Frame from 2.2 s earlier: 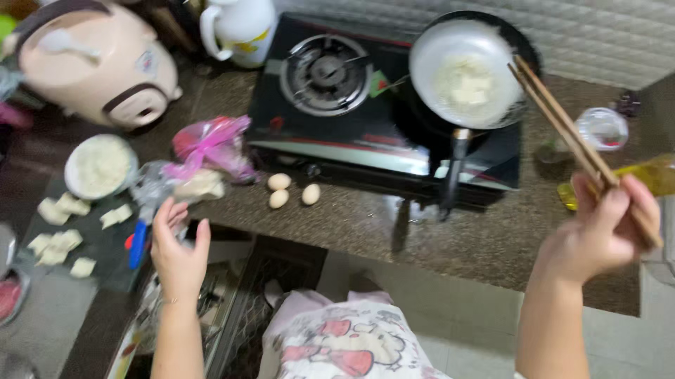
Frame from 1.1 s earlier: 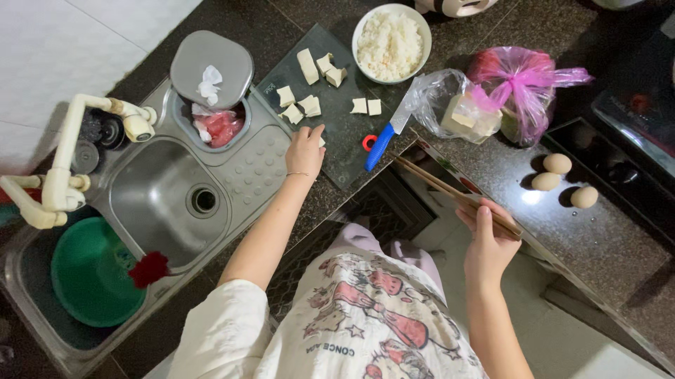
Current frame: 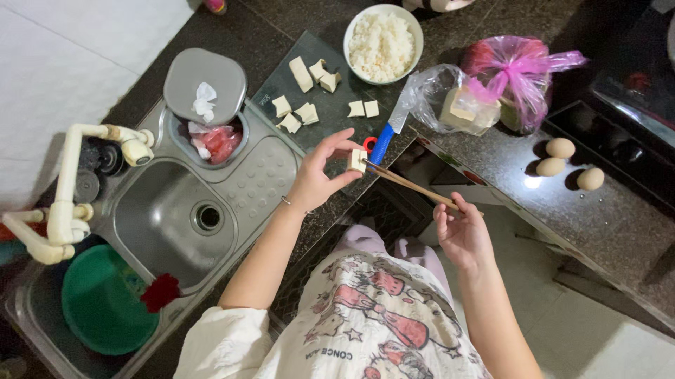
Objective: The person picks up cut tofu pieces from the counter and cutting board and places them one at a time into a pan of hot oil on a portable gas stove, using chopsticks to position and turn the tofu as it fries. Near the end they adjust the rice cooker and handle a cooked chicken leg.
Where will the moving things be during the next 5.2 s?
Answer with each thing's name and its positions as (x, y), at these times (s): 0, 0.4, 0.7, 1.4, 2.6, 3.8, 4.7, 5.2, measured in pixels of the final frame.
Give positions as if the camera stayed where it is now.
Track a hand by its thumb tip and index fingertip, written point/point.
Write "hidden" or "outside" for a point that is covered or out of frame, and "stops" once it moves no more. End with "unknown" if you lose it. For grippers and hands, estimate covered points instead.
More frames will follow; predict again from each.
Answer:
pair of long wooden chopsticks: (420, 188) (440, 197) (489, 211) outside outside outside outside outside
white tofu slice: (362, 161) (397, 170) (456, 171) outside outside stops
white tofu slice: (353, 160) (393, 167) (461, 162) (586, 115) (555, 140) outside outside outside
left hand: (360, 175)/(350, 131) (396, 185)/(398, 135) (462, 185)/(481, 134) (624, 135)/(622, 91) (600, 166)/(630, 116) (660, 179)/outside (549, 160)/(561, 120) (539, 156)/(548, 121)
right hand: (460, 200)/(455, 196) (484, 215)/(476, 212) (533, 236)/(525, 232) outside outside outside outside outside

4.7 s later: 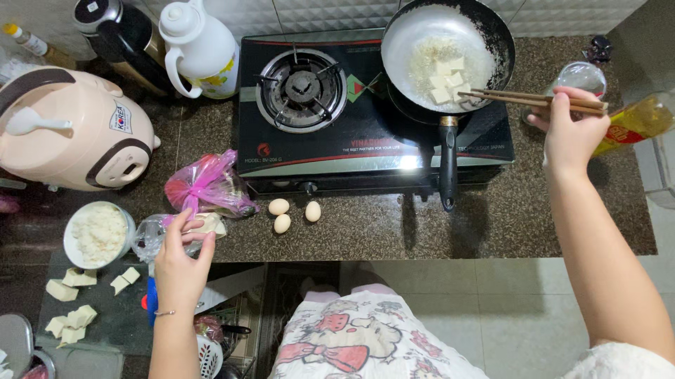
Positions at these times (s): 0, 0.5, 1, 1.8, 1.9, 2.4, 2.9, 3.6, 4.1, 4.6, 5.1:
pair of long wooden chopsticks: (534, 100) (542, 99) (540, 99) (225, 220) (218, 224) (226, 243) (224, 243) (231, 241) (263, 236) (268, 231) (349, 200)
white tofu slice: (119, 284) (119, 284) (119, 284) (119, 284) (119, 284) (119, 284) (123, 278) (170, 248) (203, 230) (209, 220) (277, 165)
white tofu slice: (131, 275) (131, 275) (131, 275) (131, 275) (131, 275) (131, 275) (131, 275) (140, 261) (153, 260) (154, 261) (156, 252)
left hand: (212, 236)/(190, 212) (208, 236)/(190, 215) (209, 238)/(190, 217) (137, 310)/(123, 302) (134, 303)/(119, 291) (142, 266)/(130, 244) (141, 279)/(115, 262) (151, 269)/(129, 252) (156, 267)/(145, 249) (159, 264)/(148, 250) (152, 253)/(140, 240)
right hand: (561, 94)/(559, 90) (569, 94)/(569, 88) (569, 90)/(569, 88) (250, 220)/(247, 220) (242, 223)/(238, 222) (250, 239)/(249, 235) (239, 233)/(239, 225) (254, 230)/(254, 229) (290, 233)/(288, 230) (295, 229)/(291, 227) (386, 214)/(380, 211)

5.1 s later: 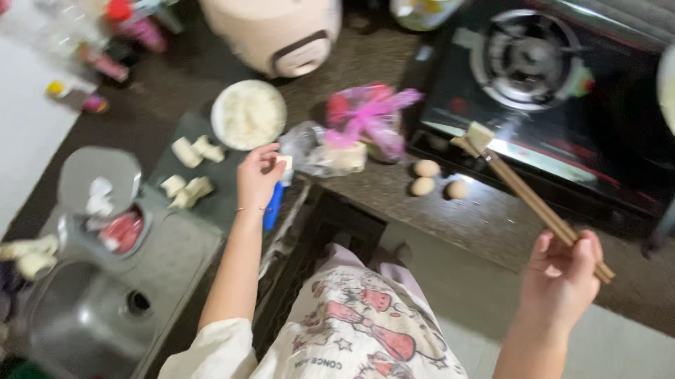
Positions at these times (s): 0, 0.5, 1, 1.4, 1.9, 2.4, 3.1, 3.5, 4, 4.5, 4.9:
pair of long wooden chopsticks: (540, 208) outside outside outside outside outside outside outside outside outside (446, 177)
white tofu slice: (476, 138) outside outside outside stops
white tofu slice: (285, 163) (411, 167) (414, 171) (430, 169) (593, 175) (671, 207) outside outside outside hidden hidden
left hand: (284, 163)/(277, 145) (408, 167)/(407, 151) (415, 171)/(412, 159) (434, 171)/(431, 157) (596, 180)/(620, 160) (645, 208)/outside (528, 168)/(544, 142) (468, 167)/(469, 142) (441, 171)/(439, 148) (344, 186)/(336, 171) (258, 198)/(253, 189)
right hand: (590, 244)/(579, 236) outside outside outside outside outside outside outside outside outside (475, 189)/(477, 185)

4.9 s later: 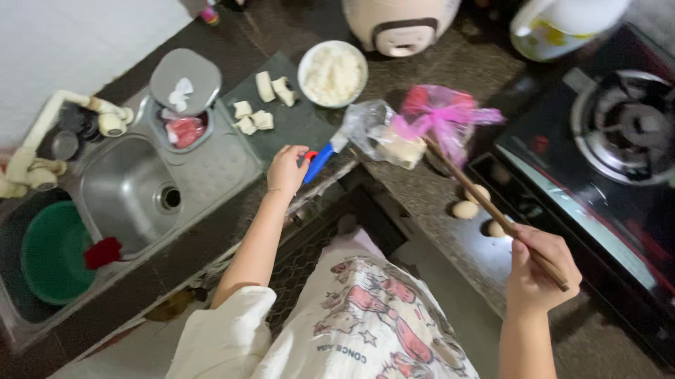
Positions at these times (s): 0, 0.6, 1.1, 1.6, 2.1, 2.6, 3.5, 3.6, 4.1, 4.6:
pair of long wooden chopsticks: (495, 213) (424, 180) (457, 230) (453, 219) (413, 182) (437, 211) outside outside outside outside
white tofu slice: (288, 98) (288, 98) (295, 105) (295, 107) (303, 107) (369, 146) outside outside outside outside
white tofu slice: (284, 94) hidden hidden (292, 105) (296, 104) (355, 132) (554, 174) (540, 165) (474, 181) (485, 199)
left hand: (307, 159)/(306, 149) (287, 99)/(298, 87) (292, 110)/(299, 99) (291, 115)/(294, 103) (299, 119)/(294, 103) (357, 150)/(365, 125) (559, 201)/(584, 172) (545, 190)/(567, 155) (486, 178)/(490, 172) (501, 199)/(507, 191)
right hand: (519, 237)/(523, 235) (439, 191)/(443, 191) (470, 258)/(477, 255) (480, 242)/(483, 243) (451, 196)/(450, 189) (475, 234)/(472, 227) outside outside outside outside

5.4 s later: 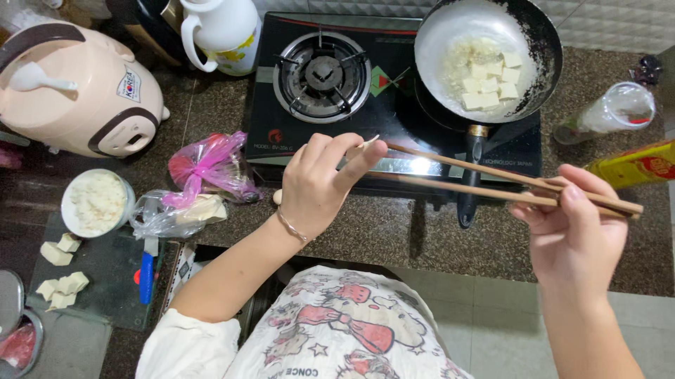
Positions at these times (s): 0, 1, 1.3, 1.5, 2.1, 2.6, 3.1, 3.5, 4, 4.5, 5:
pair of long wooden chopsticks: (508, 185) (505, 130) (532, 112) (532, 108) (565, 94) (279, 156) (215, 199) (232, 207) (201, 205) (193, 209) (258, 214)
white tofu slice: (368, 143) (457, 97) (453, 96) (451, 97) stops
white tofu slice: (70, 241) (70, 241) (70, 241) (70, 241) (70, 241) (70, 241) (70, 241) (85, 223) (85, 224) (80, 236) (164, 212)
white tofu slice: (66, 246) (66, 246) (66, 246) (66, 246) (66, 246) (66, 246) (66, 246) (72, 238) (78, 229) (30, 249) (94, 220)
left hand: (353, 155)/(383, 137) (308, 176)/(281, 128) (268, 179)/(232, 135) (261, 184)/(226, 143) (240, 195)/(209, 160) (158, 245)/(145, 237) (100, 242)/(79, 231) (91, 225)/(94, 227) (105, 229)/(91, 227) (80, 252)/(57, 237) (136, 232)/(120, 207)
right hand: (570, 192)/(563, 180) (528, 141)/(528, 137) (562, 118)/(557, 114) (556, 107)/(552, 104) (603, 100)/(595, 100) (300, 153)/(302, 154) (230, 192)/(229, 190) (246, 202)/(247, 202) (223, 201)/(222, 207) (218, 199)/(217, 198) (296, 212)/(292, 212)

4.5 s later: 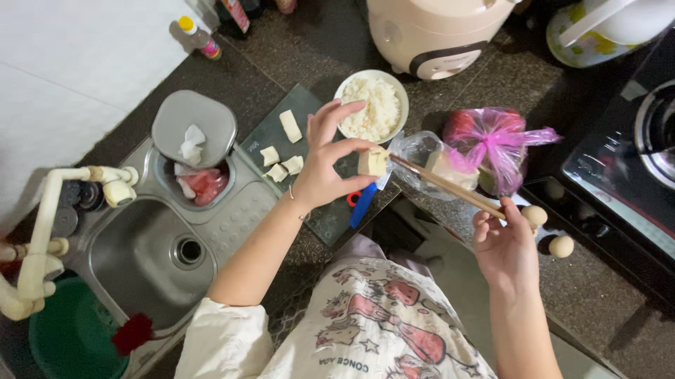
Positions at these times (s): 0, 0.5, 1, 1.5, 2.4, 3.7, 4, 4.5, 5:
pair of long wooden chopsticks: (460, 191) (515, 236) outside outside outside outside outside outside outside
white tofu slice: (379, 162) (489, 201) outside outside outside stops
white tofu slice: (366, 162) (510, 201) (648, 210) (579, 227) outside outside outside stops
left hand: (374, 180)/(371, 155) (490, 219)/(512, 192) (615, 230)/(641, 193) (572, 234)/(569, 218) outside (543, 201)/(549, 186) (533, 203)/(538, 189) (535, 205)/(538, 192) (531, 206)/(533, 193)
right hand: (511, 206)/(503, 202) (574, 268)/(565, 263) outside outside outside outside outside outside outside

